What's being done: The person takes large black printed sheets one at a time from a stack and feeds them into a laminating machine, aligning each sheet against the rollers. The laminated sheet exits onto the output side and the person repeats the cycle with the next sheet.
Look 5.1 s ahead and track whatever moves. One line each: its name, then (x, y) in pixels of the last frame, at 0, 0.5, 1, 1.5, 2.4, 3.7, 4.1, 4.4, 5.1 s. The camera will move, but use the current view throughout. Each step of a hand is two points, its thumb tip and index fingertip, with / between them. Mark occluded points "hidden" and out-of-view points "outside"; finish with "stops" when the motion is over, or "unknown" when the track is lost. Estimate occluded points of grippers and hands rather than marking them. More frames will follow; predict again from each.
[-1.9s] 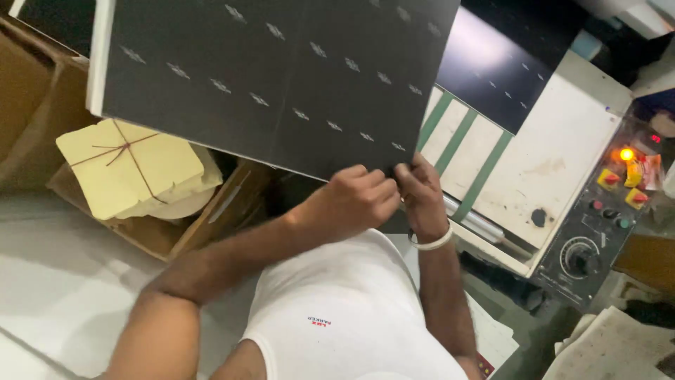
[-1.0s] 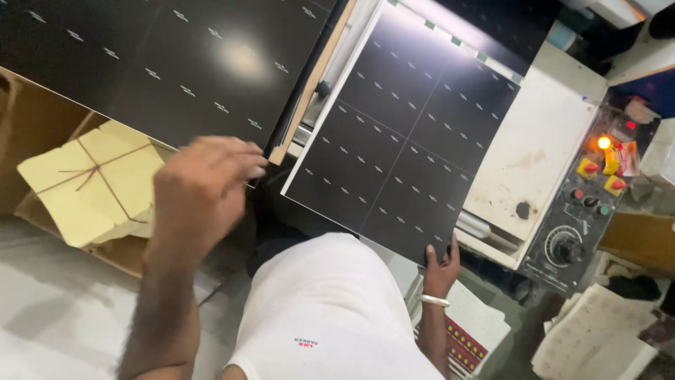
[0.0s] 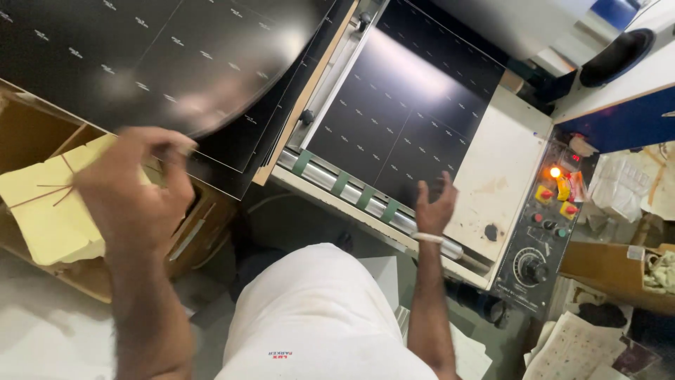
large black printed sheet: (409, 114) (457, 51) (457, 51) (457, 51) (457, 51) hidden hidden hidden hidden
large black printed sheet: (158, 47) (306, 99) (394, 146) (398, 142) (399, 132) (444, 56) stops
large black printed sheet: (237, 142) (237, 142) (154, 55) (149, 67) (157, 67) (322, 121) (407, 139) (402, 137) (388, 162)
large black printed sheet: hidden hidden hidden hidden hidden (89, 82) (89, 82) (157, 84) (155, 79)
left hand: (198, 151)/(197, 144) (319, 205)/(321, 185) (226, 163)/(222, 132) (239, 158)/(230, 130) (240, 161)/(231, 132) (299, 203)/(299, 185) (244, 171)/(237, 131) (242, 148)/(238, 133) (237, 168)/(236, 139)
right hand: (421, 183)/(444, 173) (413, 197)/(424, 177) (417, 248)/(433, 237) (418, 244)/(437, 232) (427, 230)/(450, 214) (418, 210)/(435, 190) (426, 239)/(445, 226) (422, 237)/(441, 228) (410, 265)/(432, 252)

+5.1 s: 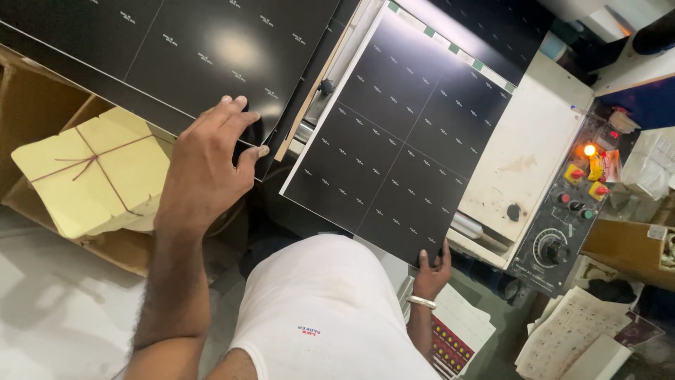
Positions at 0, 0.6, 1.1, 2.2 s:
large black printed sheet: (405, 144) (421, 108) (435, 114) (473, 23)
large black printed sheet: (169, 47) (173, 23) outside (405, 147)
large black printed sheet: hidden hidden (271, 88) outside
left hand: (254, 146)/(252, 116) (258, 144)/(255, 113) (241, 97)/(244, 91) (235, 144)/(240, 122)
right hand: (423, 250)/(445, 236) (448, 197)/(467, 187) (411, 175)/(425, 162) (428, 232)/(446, 226)

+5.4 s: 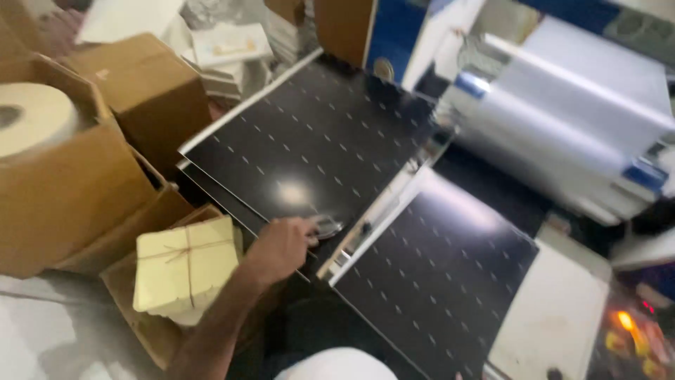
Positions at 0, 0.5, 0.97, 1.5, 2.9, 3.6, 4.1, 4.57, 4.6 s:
large black printed sheet: (438, 274) (442, 288) (443, 266) (441, 258) (471, 200) (471, 200) (471, 200) hidden hidden
large black printed sheet: (311, 142) (303, 176) (292, 175) (285, 159) (443, 279) (444, 276) (441, 273) (452, 260) (454, 258)
left hand: (312, 243)/(313, 237) (324, 256)/(322, 234) (310, 263)/(309, 239) (311, 265)/(304, 244) (306, 254)/(310, 242) (307, 264)/(309, 241) stops
right hand: (462, 374)/(480, 365) outside (478, 377)/(502, 366) (473, 328)/(491, 326) outside outside outside (492, 356)/(516, 350) (491, 351)/(514, 346)

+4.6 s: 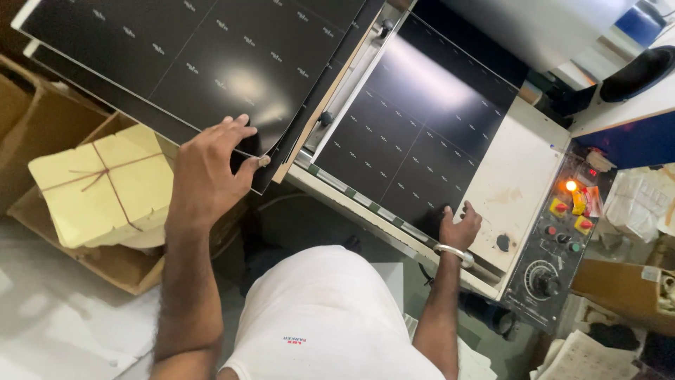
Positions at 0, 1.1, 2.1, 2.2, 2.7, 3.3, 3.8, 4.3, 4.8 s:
large black printed sheet: (424, 127) (486, 63) (486, 63) (486, 63) (486, 63) hidden hidden hidden hidden
large black printed sheet: (195, 53) (381, 135) (403, 158) (401, 161) (413, 134) (412, 128) (477, 67) stops
large black printed sheet: hidden (211, 51) (202, 67) (201, 66) (197, 66) (196, 72) (339, 125) (423, 149) (417, 144)
large black printed sheet: hidden hidden hidden hidden hidden (267, 109) (267, 109) (217, 86) (204, 81)
left hand: (255, 156)/(251, 131) (298, 164)/(294, 131) (269, 160)/(265, 126) (268, 160)/(264, 127) (266, 161)/(259, 128) (237, 99)/(241, 103) (330, 201)/(327, 186) (264, 156)/(259, 128) (264, 155)/(264, 129)
right hand: (445, 208)/(466, 201) (443, 222)/(456, 206) (418, 266)/(434, 254) (416, 272)/(432, 259) (442, 230)/(462, 217) (421, 192)/(427, 182) (427, 209)/(437, 192) (441, 252)/(458, 241) (433, 250)/(452, 239)

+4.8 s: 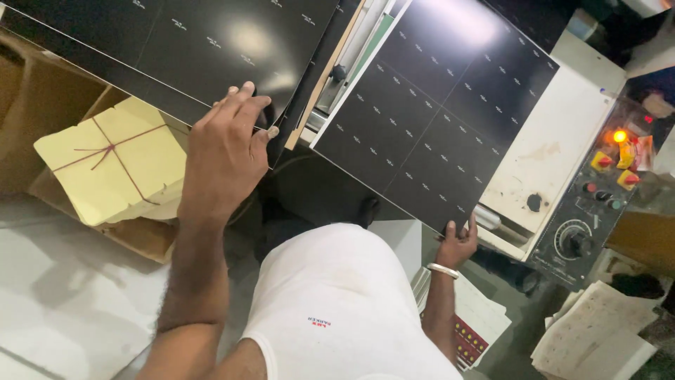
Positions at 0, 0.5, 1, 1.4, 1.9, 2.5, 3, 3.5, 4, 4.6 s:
large black printed sheet: (440, 108) (422, 129) (438, 94) (450, 81) (560, 27) (560, 27) (560, 27) (560, 27) (560, 27) hidden
large black printed sheet: (185, 42) (181, 37) (177, 25) (184, 14) (343, 90) (440, 106) (444, 105) (423, 129) (437, 100) (436, 88)
large black printed sheet: hidden hidden hidden (268, 83) (268, 83) (198, 31) (191, 40) (199, 33) (184, 41) (193, 52)
left hand: (265, 128)/(264, 98) (266, 131)/(262, 98) (262, 132)/(259, 97) (239, 79)/(243, 70) (378, 190)/(378, 182) (263, 126)/(261, 94) (273, 128)/(263, 95) (270, 124)/(263, 91) (275, 128)/(263, 93) (249, 89)/(260, 82)
right hand: (451, 222)/(472, 211) (440, 245)/(460, 233) (466, 190)/(486, 179) (458, 166)/(472, 156) (432, 179)/(436, 165) (450, 217)/(468, 208) (448, 218)/(470, 207) (438, 241)/(460, 228) (461, 201)/(486, 187) (430, 162)/(443, 147)

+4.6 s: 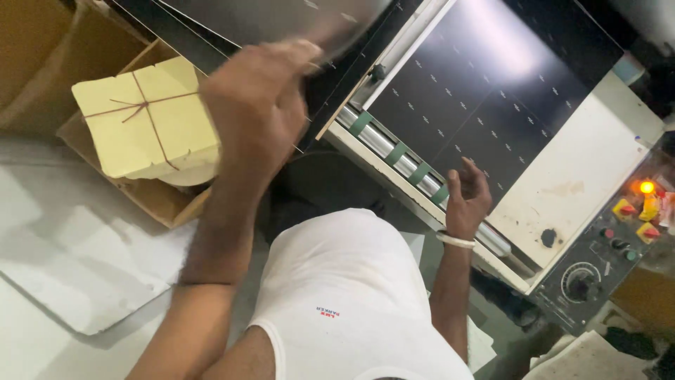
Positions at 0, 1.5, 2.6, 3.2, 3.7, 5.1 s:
large black printed sheet: (480, 100) (617, 43) (617, 43) hidden hidden hidden
large black printed sheet: (274, 19) (463, 126) (473, 106) (525, 101) stops
large black printed sheet: hidden (250, 21) (247, 17) (335, 62) (499, 108) (444, 139)
left hand: (309, 67)/(322, 62) (314, 109)/(308, 78) (306, 108)/(304, 74) (408, 197)/(404, 194) (305, 117)/(302, 70) (311, 114)/(309, 77)
right hand: (452, 175)/(466, 162) (455, 236)/(477, 227) (483, 205)/(506, 197) (439, 184)/(428, 179) (485, 234)/(509, 224) (449, 250)/(474, 240)

